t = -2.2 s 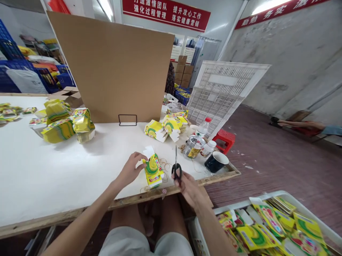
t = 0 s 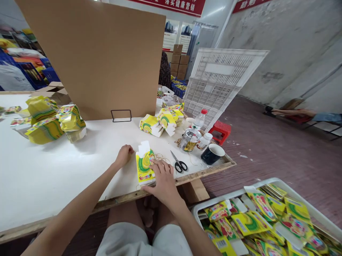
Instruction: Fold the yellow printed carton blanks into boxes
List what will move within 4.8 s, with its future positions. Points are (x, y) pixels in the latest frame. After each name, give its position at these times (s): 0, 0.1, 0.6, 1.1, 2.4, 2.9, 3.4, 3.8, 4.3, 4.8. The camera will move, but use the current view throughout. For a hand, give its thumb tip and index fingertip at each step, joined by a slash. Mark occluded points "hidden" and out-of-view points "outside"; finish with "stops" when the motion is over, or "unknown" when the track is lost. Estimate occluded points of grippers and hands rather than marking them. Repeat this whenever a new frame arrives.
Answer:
yellow printed carton: (145, 165) (145, 164) (139, 204) (159, 218) (176, 234) (177, 234) (177, 229) (178, 228) (179, 231) hidden
left hand: (135, 147)/(134, 144) (134, 150)/(133, 147) (128, 194)/(148, 194) (156, 209)/(160, 203) (176, 227)/(175, 205) (181, 228)/(177, 203) (181, 228)/(178, 203) (181, 224)/(180, 200) (179, 224)/(179, 201) (146, 181)/(151, 174)
right hand: (141, 185)/(147, 167) (139, 182)/(146, 169) (133, 246)/(128, 243) (168, 212)/(170, 196) (191, 214)/(181, 209) (177, 219)/(175, 205) (177, 215)/(179, 200) (181, 216)/(182, 197) (187, 214)/(182, 201) (191, 216)/(188, 210)

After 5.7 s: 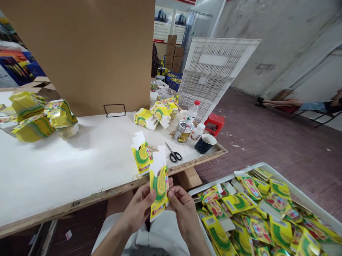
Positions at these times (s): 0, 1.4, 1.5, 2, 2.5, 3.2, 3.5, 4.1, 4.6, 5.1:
yellow printed carton: (159, 186) (172, 213) (172, 213) (168, 208) (167, 208) hidden hidden hidden hidden hidden
yellow printed carton: (142, 155) (142, 155) (142, 155) (142, 155) (142, 155) (143, 154) (155, 169) (160, 192) (165, 188) (166, 204)
left hand: (156, 189)/(168, 181) (171, 208)/(170, 182) (170, 205)/(172, 189) (168, 202)/(170, 187) (168, 201)/(168, 185) (147, 171)/(151, 162) (146, 185)/(157, 180) (156, 192)/(167, 185) (162, 187)/(160, 176) (164, 200)/(165, 185)
right hand: (168, 192)/(169, 194) (183, 192)/(178, 182) (184, 195)/(176, 189) (175, 199)/(176, 188) (171, 199)/(172, 186) (181, 192)/(181, 188) (171, 187)/(165, 182) (167, 195)/(165, 191) (168, 193)/(170, 200) (174, 195)/(172, 184)

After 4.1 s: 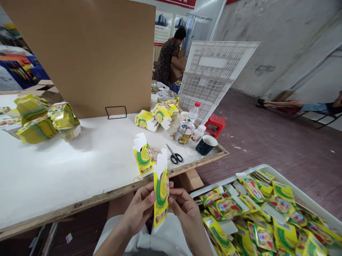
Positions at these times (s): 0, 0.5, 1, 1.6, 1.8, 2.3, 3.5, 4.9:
yellow printed carton: (161, 193) (166, 190) (168, 205) (169, 213) (169, 209) (168, 210) (182, 211) hidden
yellow printed carton: (143, 156) (143, 156) (143, 156) (143, 156) (143, 156) (143, 156) (143, 156) (164, 192)
left hand: (158, 194)/(168, 187) (164, 189)/(162, 178) (165, 201)/(167, 187) (167, 207)/(169, 186) (167, 202)/(168, 186) (168, 203)/(168, 184) (180, 202)/(180, 182) (160, 189)/(171, 181)
right hand: (169, 197)/(167, 193) (170, 195)/(171, 202) (176, 196)/(174, 186) (179, 195)/(175, 186) (180, 197)/(172, 188) (169, 197)/(172, 185) (191, 190)/(189, 188) (169, 194)/(169, 190)

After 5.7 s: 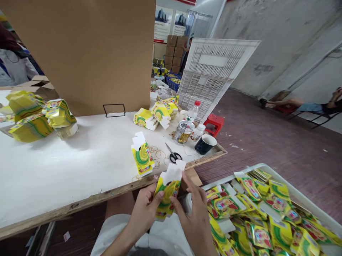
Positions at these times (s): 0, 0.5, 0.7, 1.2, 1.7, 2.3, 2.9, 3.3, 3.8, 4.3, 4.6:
yellow printed carton: (168, 192) (167, 203) (166, 209) (167, 201) (175, 209) (177, 215) (174, 212) (182, 213) hidden hidden hidden
left hand: (169, 190)/(173, 186) (170, 199)/(174, 205) (165, 200)/(173, 213) (167, 191)/(172, 199) (172, 211)/(173, 187) (176, 214)/(176, 193) (174, 209)/(172, 184) (177, 207)/(178, 185) (141, 169)/(145, 159) (143, 169)/(144, 158) (146, 172)/(149, 166)
right hand: (174, 193)/(181, 175) (174, 200)/(171, 192) (172, 200)/(169, 204) (173, 197)/(172, 207) (184, 200)/(180, 187) (193, 203)/(180, 195) (174, 200)/(175, 184) (193, 197)/(189, 193) (152, 168)/(149, 166) (168, 192)/(161, 196) (159, 174)/(158, 179)

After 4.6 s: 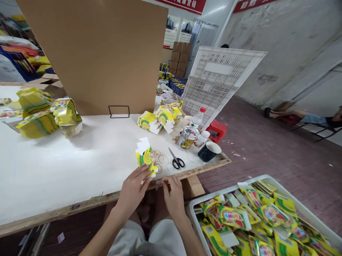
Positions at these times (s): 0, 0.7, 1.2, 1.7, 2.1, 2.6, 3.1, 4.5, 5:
yellow printed carton: (146, 159) (169, 187) (168, 200) (172, 198) (178, 222) (179, 220) (176, 218) (199, 212) hidden
yellow printed carton: hidden (149, 162) (149, 162) (149, 162) (149, 162) (149, 162) (149, 162) (149, 162) (155, 169)
left hand: (150, 177)/(154, 170) (154, 185)/(155, 169) (169, 199)/(174, 194) (168, 196)/(160, 180) (174, 218)/(173, 205) (175, 215)/(168, 183) (172, 210)/(177, 193) (167, 198)/(171, 184) (148, 190)/(160, 187)
right hand: (163, 180)/(161, 185) (177, 196)/(174, 198) (173, 205)/(168, 205) (177, 202)/(179, 186) (183, 206)/(180, 197) (186, 203)/(181, 199) (178, 205)/(177, 193) (201, 202)/(197, 198) (176, 191)/(168, 191)

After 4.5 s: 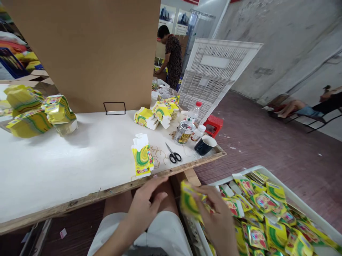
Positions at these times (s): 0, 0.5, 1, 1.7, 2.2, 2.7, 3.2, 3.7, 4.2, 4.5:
yellow printed carton: (142, 157) (149, 163) (165, 201) (169, 195) (173, 216) (169, 208) (169, 208) (179, 207) hidden hidden
yellow printed carton: hidden (141, 157) (141, 157) (141, 157) (141, 157) (141, 157) (141, 157) (141, 157) (147, 158) (172, 184)
left hand: (163, 191)/(166, 177) (143, 184)/(155, 180) (160, 200)/(171, 185) (169, 194)/(164, 178) (170, 212)/(170, 187) (169, 202)/(171, 186) (170, 203)/(171, 185) (167, 198)/(168, 178) (141, 179)/(152, 173) (159, 200)/(159, 179)
right hand: (195, 193)/(191, 189) (171, 183)/(164, 184) (171, 198)/(170, 194) (172, 196)/(174, 190) (179, 197)/(176, 206) (174, 196)/(173, 184) (170, 197)/(173, 186) (190, 195)/(187, 189) (174, 187)/(166, 188) (176, 191)/(172, 187)

